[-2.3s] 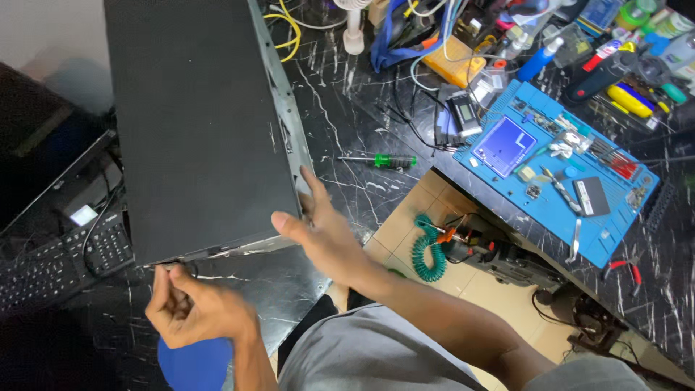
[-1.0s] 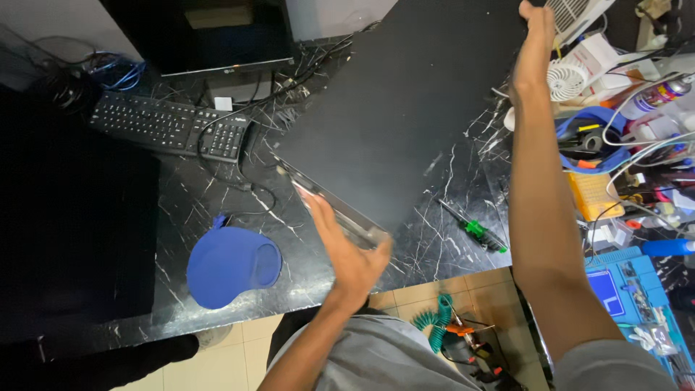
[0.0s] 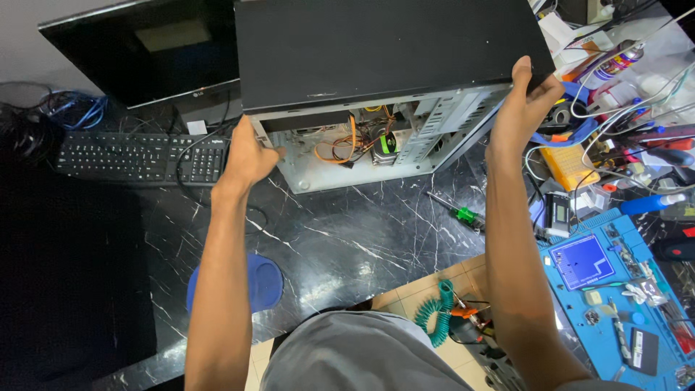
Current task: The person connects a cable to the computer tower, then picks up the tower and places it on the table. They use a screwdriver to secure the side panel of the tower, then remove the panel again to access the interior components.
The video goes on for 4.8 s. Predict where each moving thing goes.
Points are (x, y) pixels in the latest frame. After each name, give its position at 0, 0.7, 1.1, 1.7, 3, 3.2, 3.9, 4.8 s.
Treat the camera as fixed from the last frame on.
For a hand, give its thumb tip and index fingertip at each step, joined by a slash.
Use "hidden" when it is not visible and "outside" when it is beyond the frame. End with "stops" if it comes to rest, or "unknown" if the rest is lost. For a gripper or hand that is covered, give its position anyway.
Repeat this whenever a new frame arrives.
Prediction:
black computer tower: (382, 81) (367, 73) stops
vented metal side panel: (71, 282) (71, 282) (71, 282) (98, 262) (258, 229) (271, 211) (460, 233) (433, 372)
left hand: (281, 155)/(276, 122) (248, 209)/(224, 188) (79, 380)/(117, 359) (94, 363)/(101, 347) (110, 353)/(120, 345) (116, 309)/(128, 299) (359, 225)/(361, 238) outside
right hand: (530, 72)/(536, 87) (267, 206)/(283, 191) (116, 218)/(117, 200) outside/(12, 163) (352, 207)/(322, 160) (414, 207)/(398, 180) (622, 274)/(526, 276) outside

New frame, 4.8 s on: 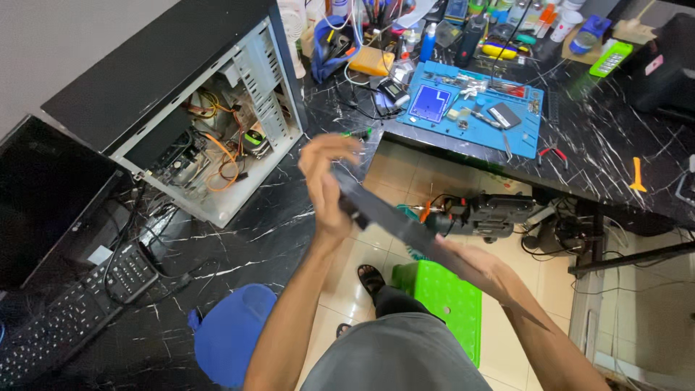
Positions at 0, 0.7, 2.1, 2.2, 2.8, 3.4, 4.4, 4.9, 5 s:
vented metal side panel: (404, 228) (361, 165) (223, 123) stops
left hand: (327, 181)/(354, 169) (313, 203)/(242, 156) (209, 191)/(157, 221) (209, 191)/(156, 220) (209, 190)/(155, 214) (212, 196)/(153, 224) (214, 186)/(159, 214) (218, 190)/(159, 220) (219, 191)/(159, 220)
right hand: (438, 241)/(443, 256) (445, 134)/(456, 126) (274, 88)/(280, 76) (274, 89)/(280, 76) (272, 84)/(283, 71) (271, 86)/(283, 70) (274, 80)/(299, 50) (276, 86)/(289, 37) (277, 87)/(290, 37)

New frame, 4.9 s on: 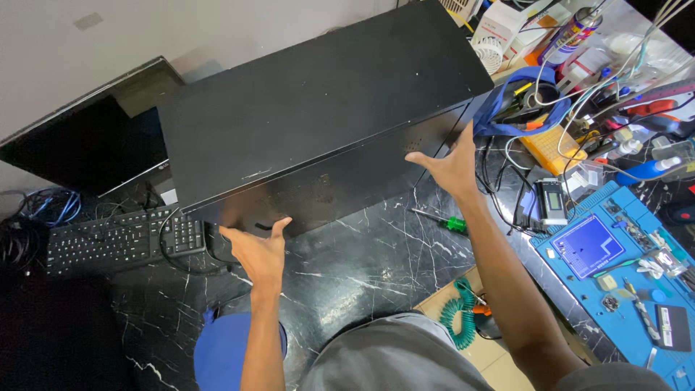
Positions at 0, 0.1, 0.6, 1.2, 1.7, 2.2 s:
vented metal side panel: (329, 179) (329, 178) (330, 180) (323, 184) (323, 179) (343, 180)
right hand: (415, 160)/(472, 107) (415, 160)/(473, 108) (413, 162)/(471, 112) (410, 165)/(469, 124) (408, 159)/(462, 121) (405, 168)/(455, 133)

